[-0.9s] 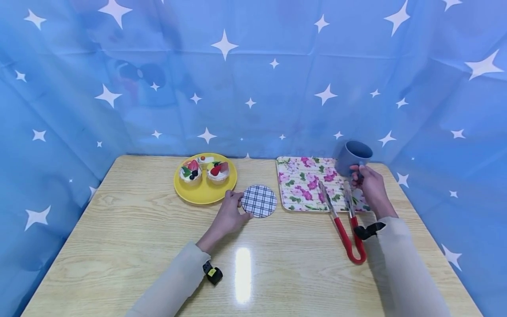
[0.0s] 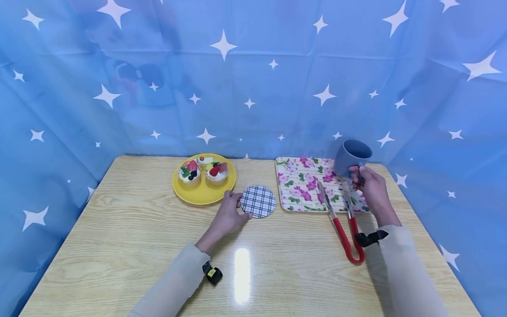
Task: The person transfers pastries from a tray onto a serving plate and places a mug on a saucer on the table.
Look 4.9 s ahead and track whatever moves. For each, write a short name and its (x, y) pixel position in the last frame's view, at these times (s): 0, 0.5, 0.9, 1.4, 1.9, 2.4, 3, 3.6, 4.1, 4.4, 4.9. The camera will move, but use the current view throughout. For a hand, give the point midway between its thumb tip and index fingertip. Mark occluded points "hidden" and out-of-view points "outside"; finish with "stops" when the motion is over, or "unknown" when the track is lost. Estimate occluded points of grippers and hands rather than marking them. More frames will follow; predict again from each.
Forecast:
blue mug: (352, 158) (348, 157) (343, 157) (335, 158) (327, 160) (316, 161) (304, 168) (294, 173) (284, 177) (279, 179) (272, 181)
right hand: (363, 169) (360, 170) (355, 171) (348, 173) (341, 175) (332, 177) (321, 183) (311, 189) (301, 193) (296, 194) (288, 197)

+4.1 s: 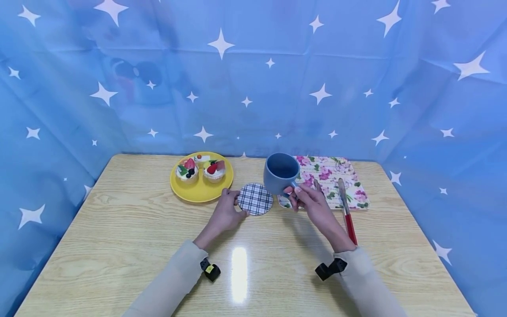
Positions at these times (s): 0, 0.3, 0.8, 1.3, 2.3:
blue mug: (281, 174) (276, 177) (268, 179) (262, 183) (259, 186)
right hand: (297, 190) (293, 192) (285, 194) (279, 199) (274, 204)

